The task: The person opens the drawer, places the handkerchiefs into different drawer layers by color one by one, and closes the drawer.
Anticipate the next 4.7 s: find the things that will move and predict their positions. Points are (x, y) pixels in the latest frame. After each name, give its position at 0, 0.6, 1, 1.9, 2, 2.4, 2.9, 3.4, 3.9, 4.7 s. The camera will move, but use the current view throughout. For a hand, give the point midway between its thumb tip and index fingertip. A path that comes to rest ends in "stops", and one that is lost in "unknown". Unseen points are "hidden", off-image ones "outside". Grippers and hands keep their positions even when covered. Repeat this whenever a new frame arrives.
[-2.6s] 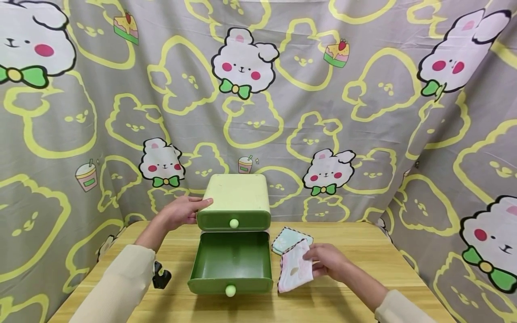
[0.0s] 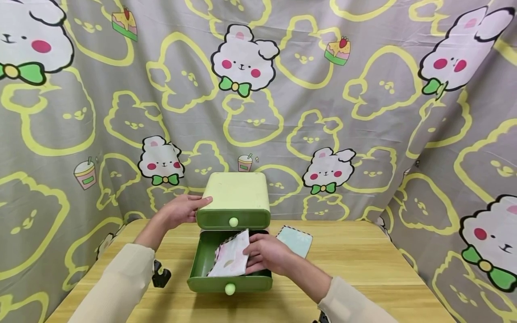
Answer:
green drawer with round knob: (231, 266) (231, 266) (231, 266) (231, 266) (231, 266) (231, 266) (231, 266) (231, 265) (231, 263) (232, 251)
right hand: (243, 249) (243, 252) (243, 248) (249, 245) (252, 246) (243, 252) (227, 288) (225, 303) (224, 294) (228, 265)

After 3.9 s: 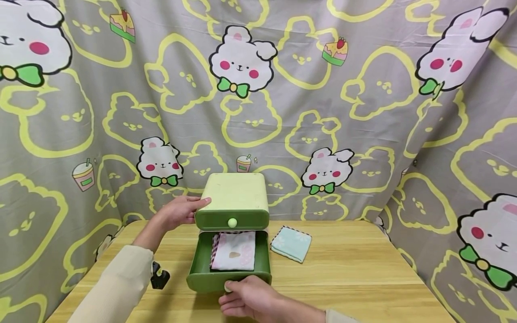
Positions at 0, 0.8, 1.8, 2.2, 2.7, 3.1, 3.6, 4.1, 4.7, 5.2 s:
green drawer with round knob: (230, 264) (231, 251) (231, 239) stops
green drawer with round knob: hidden hidden (226, 257) (226, 257) (226, 257) (231, 256) (231, 256) (232, 261) (231, 270) (230, 278)
right hand: (223, 294) (227, 266) (230, 245) (229, 246) (230, 263) (231, 263) (231, 263) (230, 270) (228, 288) (226, 306)

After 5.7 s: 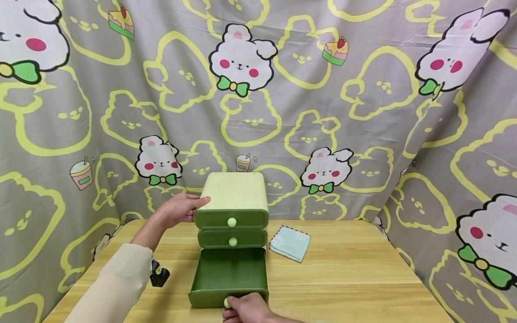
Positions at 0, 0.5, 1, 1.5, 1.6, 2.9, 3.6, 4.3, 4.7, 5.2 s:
right hand: (225, 310) (233, 316) (258, 265) (294, 230) (299, 230) (304, 239) (296, 238) (294, 236) (293, 231) (291, 229)

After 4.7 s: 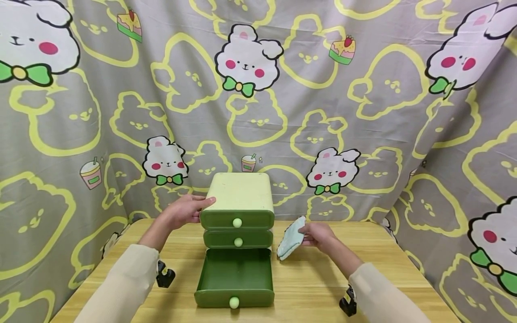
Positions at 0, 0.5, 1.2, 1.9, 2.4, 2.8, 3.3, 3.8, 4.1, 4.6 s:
light blue handkerchief: (292, 239) (289, 239) (264, 260) (225, 264) (228, 277) (231, 279) (239, 270) stops
right hand: (298, 232) (296, 230) (268, 248) (233, 251) (239, 267) (244, 274) (249, 267) (247, 265) stops

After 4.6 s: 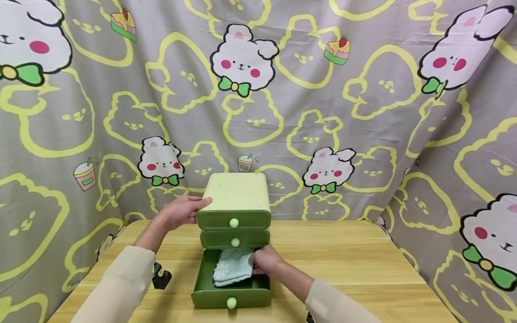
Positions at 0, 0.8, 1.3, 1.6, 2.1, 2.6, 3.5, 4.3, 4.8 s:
green drawer with round knob: (233, 280) (233, 280) (233, 280) (233, 280) (232, 279) (232, 274) (234, 259) (233, 256) hidden
right hand: (248, 263) (253, 261) (232, 284) (229, 315) (225, 314) (229, 296) (233, 266) (233, 262) unknown

